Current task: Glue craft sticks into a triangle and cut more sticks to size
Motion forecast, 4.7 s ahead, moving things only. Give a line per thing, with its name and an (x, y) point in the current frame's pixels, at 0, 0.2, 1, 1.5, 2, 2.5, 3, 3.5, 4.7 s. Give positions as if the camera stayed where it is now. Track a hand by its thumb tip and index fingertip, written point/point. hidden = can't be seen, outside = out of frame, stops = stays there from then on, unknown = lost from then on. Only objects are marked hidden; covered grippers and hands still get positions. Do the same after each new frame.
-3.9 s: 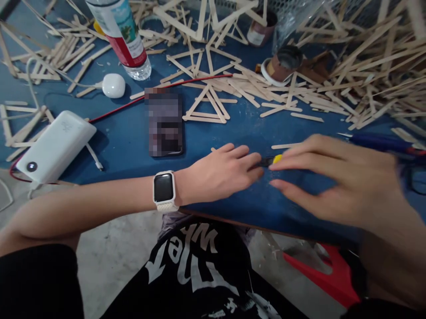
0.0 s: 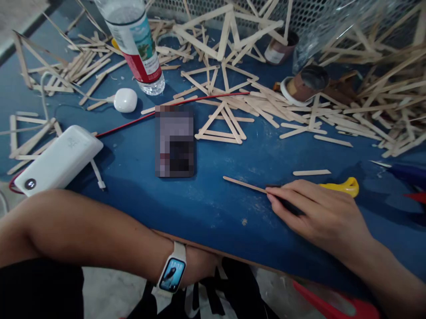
wooden craft stick: (248, 185) (248, 188) (279, 190) (278, 194) (278, 200) (279, 202) (278, 203) (276, 202) (273, 194)
right hand: (270, 191)/(267, 191) (273, 191)/(269, 193) (288, 188)/(284, 188) (281, 193)/(277, 197) (278, 197)/(278, 204) (278, 199)/(276, 204) (276, 199)/(281, 209) (275, 199)/(280, 211) (284, 197)/(282, 206)

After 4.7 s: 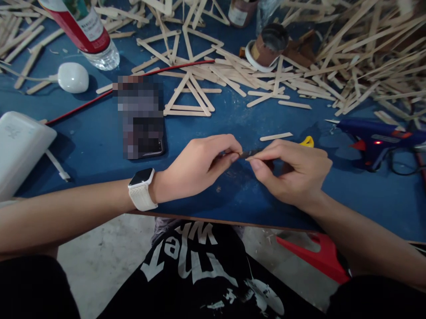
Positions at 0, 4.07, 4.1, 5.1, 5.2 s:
yellow utility knife: (304, 144) (304, 144) (304, 144) (269, 125) (259, 139)
wooden craft stick: (238, 156) (228, 150) (227, 150) (227, 128) (230, 128)
left hand: (233, 154)/(237, 162) (228, 154)/(231, 161) (228, 154)/(231, 161) (238, 134)/(226, 147) (236, 136)/(225, 150)

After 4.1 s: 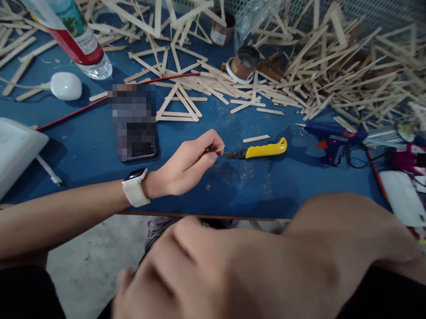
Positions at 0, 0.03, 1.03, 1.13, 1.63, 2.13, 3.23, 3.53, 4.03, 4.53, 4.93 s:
yellow utility knife: (257, 152) (257, 152) (246, 128) (237, 139) (233, 153) (234, 153) (234, 142) (240, 121) (237, 140) (235, 144) (235, 143)
wooden craft stick: (214, 150) (214, 149) (213, 130) (215, 130) (217, 133) (219, 132) (215, 119) (213, 118) (210, 125) (214, 123) (216, 123)
left hand: (215, 153)/(217, 159) (215, 153)/(217, 159) (222, 135)/(213, 147) (220, 137)/(212, 149) (225, 149)/(214, 156) (227, 147)/(215, 157) (232, 127)/(209, 137) (234, 130)/(206, 139) (233, 130)/(209, 141) (230, 131)/(205, 148) (243, 130)/(206, 148)

